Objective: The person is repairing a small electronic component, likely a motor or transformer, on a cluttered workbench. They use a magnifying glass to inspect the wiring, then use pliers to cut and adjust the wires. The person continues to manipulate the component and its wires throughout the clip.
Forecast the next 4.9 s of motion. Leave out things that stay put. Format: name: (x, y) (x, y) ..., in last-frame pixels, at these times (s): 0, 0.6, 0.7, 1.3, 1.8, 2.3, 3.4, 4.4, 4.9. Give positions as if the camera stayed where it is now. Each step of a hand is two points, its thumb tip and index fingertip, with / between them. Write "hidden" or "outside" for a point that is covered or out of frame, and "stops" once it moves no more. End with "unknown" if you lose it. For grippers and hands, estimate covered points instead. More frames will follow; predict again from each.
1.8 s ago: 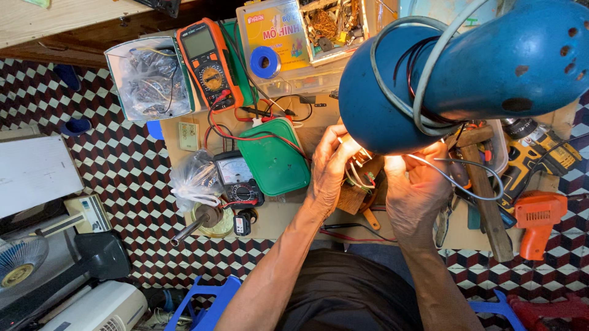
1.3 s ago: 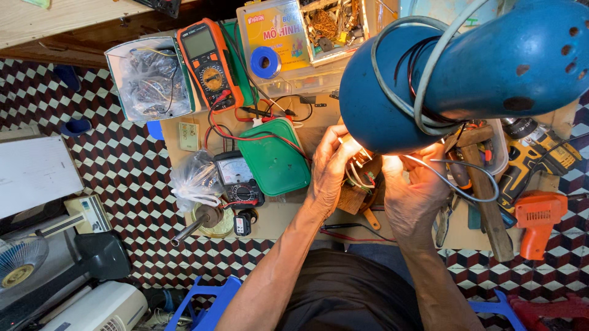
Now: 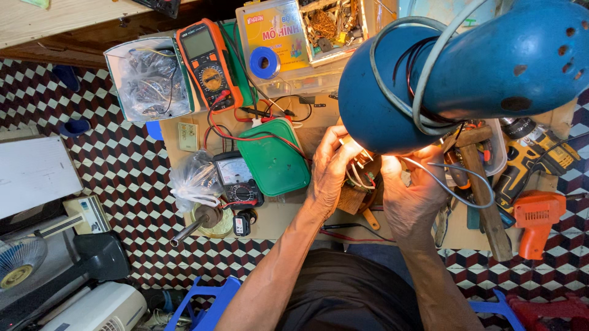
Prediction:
loop of gray wire: (460, 188) (457, 188) (457, 188) (457, 190) (451, 198) (450, 195) (460, 173) (451, 159) (450, 159)
left hand: (357, 142)/(359, 131) (358, 142)/(360, 131) (358, 142)/(359, 131) (360, 143)/(359, 130) (355, 153)/(353, 134) (357, 153)/(354, 134) (358, 154)/(355, 134) (362, 158)/(358, 135) (361, 159)/(358, 135)
right hand: (387, 157)/(401, 144) (385, 156)/(401, 144) (386, 156)/(400, 145) (386, 159)/(406, 144) (382, 164)/(394, 159) (381, 163)/(391, 157) (385, 153)/(397, 149) (386, 155)/(390, 141) (386, 157)/(389, 137)

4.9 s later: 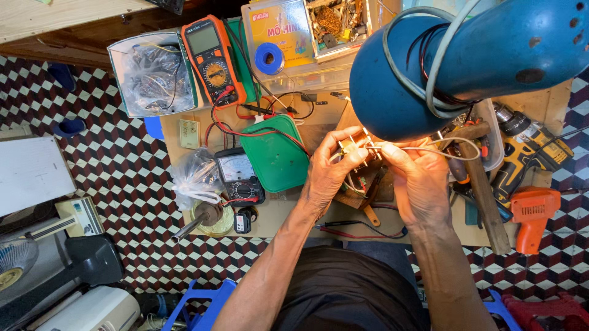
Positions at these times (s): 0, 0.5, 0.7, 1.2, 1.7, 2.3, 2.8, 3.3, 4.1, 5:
small copper-wound transformer coil with leads: (359, 150) (358, 150) (358, 150) (359, 151) (360, 151) (357, 152) (344, 149) (345, 164) (342, 165) (351, 180)
loop of gray wire: (449, 150) (445, 152) (446, 151) (443, 153) (442, 154) (434, 147) (420, 162) hidden hidden hidden
left hand: (363, 152)/(359, 130) (362, 154)/(360, 132) (362, 154)/(360, 133) (362, 155)/(360, 132) (365, 158)/(361, 133) (364, 157)/(358, 132) (359, 158)/(342, 128) (361, 173)/(333, 141) (337, 169)/(334, 142) (340, 182)/(345, 155)
right hand: (388, 150)/(391, 131) (388, 150)/(388, 135) (387, 152)/(390, 137) (388, 152)/(392, 141) (392, 154)/(396, 146) (391, 154)/(389, 143) (406, 179)/(399, 179) (374, 177)/(381, 163) (393, 186)/(389, 181) (417, 181)/(409, 177)

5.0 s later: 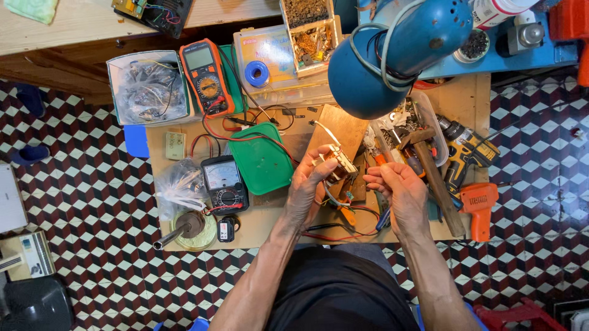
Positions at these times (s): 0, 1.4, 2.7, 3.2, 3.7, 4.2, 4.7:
small copper-wound transformer coil with leads: (337, 165) (338, 176) (319, 164) (322, 173) (326, 165) (339, 168) (338, 167)
left hand: (329, 164)/(330, 148) (335, 176)/(332, 157) (300, 161)/(316, 154) (304, 172)/(317, 161) (305, 164)/(330, 159) (320, 166)/(340, 162) (324, 169)/(339, 163)
right hand: (387, 167)/(380, 167) (368, 153)/(360, 149) (367, 211)/(344, 212) (361, 188)/(353, 187) (343, 195)/(339, 191) (350, 190)/(346, 185) (354, 183)/(357, 178)

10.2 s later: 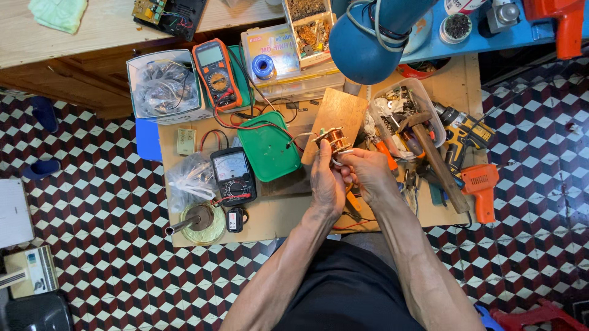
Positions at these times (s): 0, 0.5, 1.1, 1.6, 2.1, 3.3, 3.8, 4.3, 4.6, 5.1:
left hand: (322, 143)/(337, 148) (322, 144)/(333, 143) (320, 145)/(330, 142) (332, 141)/(334, 138) (350, 140)/(332, 129) (345, 144)/(327, 129) (345, 143)/(327, 127) (347, 140)/(331, 125) (346, 138)/(333, 125) (345, 136)/(336, 122)
right hand: (341, 156)/(338, 156) (346, 160)/(342, 153) (346, 158)/(344, 153) (352, 157)/(350, 154) (358, 152)/(351, 146) (369, 147)/(366, 145) (350, 127)/(347, 128) (350, 126)/(348, 130) (351, 125)/(349, 127) (352, 121)/(350, 126)

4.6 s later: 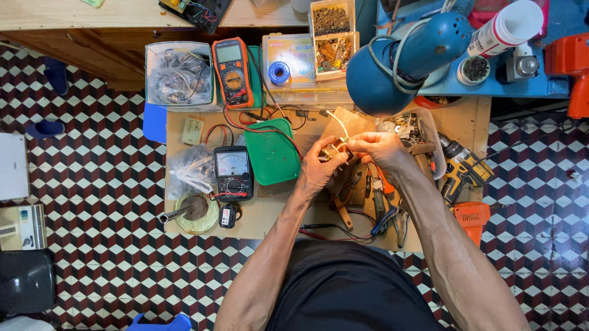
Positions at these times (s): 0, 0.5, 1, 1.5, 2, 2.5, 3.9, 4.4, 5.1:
left hand: (345, 155)/(334, 139) (345, 152)/(338, 136) (344, 152)/(338, 135) (345, 156)/(336, 137) (345, 164)/(336, 140) (334, 176)/(329, 145) (332, 167)/(330, 146) (333, 153)/(336, 145) (326, 144)/(338, 143)
right hand: (352, 143)/(349, 144) (353, 139)/(351, 143) (353, 139)/(352, 143) (353, 142)/(351, 144) (351, 129)/(351, 133) (354, 138)/(352, 131) (354, 144)/(346, 155) (361, 143)/(357, 144) (362, 148)/(356, 143)

